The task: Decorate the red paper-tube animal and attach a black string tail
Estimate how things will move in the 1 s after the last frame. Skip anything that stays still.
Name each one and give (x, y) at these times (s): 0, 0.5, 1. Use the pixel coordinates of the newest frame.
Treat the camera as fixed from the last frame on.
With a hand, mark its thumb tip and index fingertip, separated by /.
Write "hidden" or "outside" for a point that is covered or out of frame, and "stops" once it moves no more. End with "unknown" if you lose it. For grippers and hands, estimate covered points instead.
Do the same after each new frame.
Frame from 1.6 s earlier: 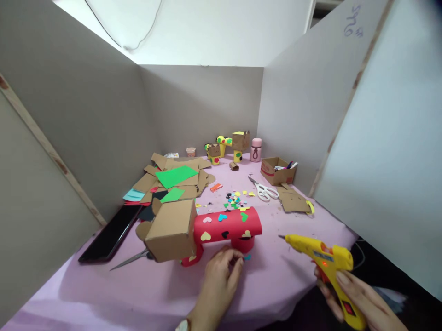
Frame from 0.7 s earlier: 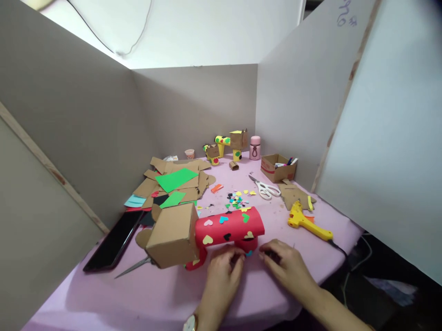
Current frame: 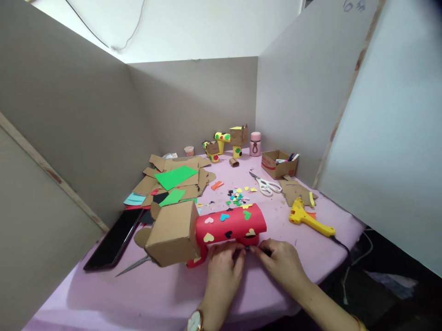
left hand: (242, 251)/(247, 252) (240, 249)/(243, 252) (246, 246)/(237, 231)

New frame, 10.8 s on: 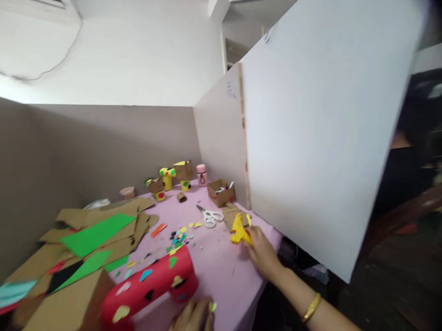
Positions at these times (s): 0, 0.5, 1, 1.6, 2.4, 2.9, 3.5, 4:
yellow hot glue gun: (242, 234) (247, 289) (242, 306) (242, 308) (241, 305) (240, 306) stops
right hand: (246, 243)/(243, 231) (251, 293)/(246, 306) (248, 312)/(245, 325) (246, 316)/(241, 323) (245, 313)/(243, 323) (245, 314)/(244, 327) (246, 309)/(241, 317) (243, 310)/(243, 324)

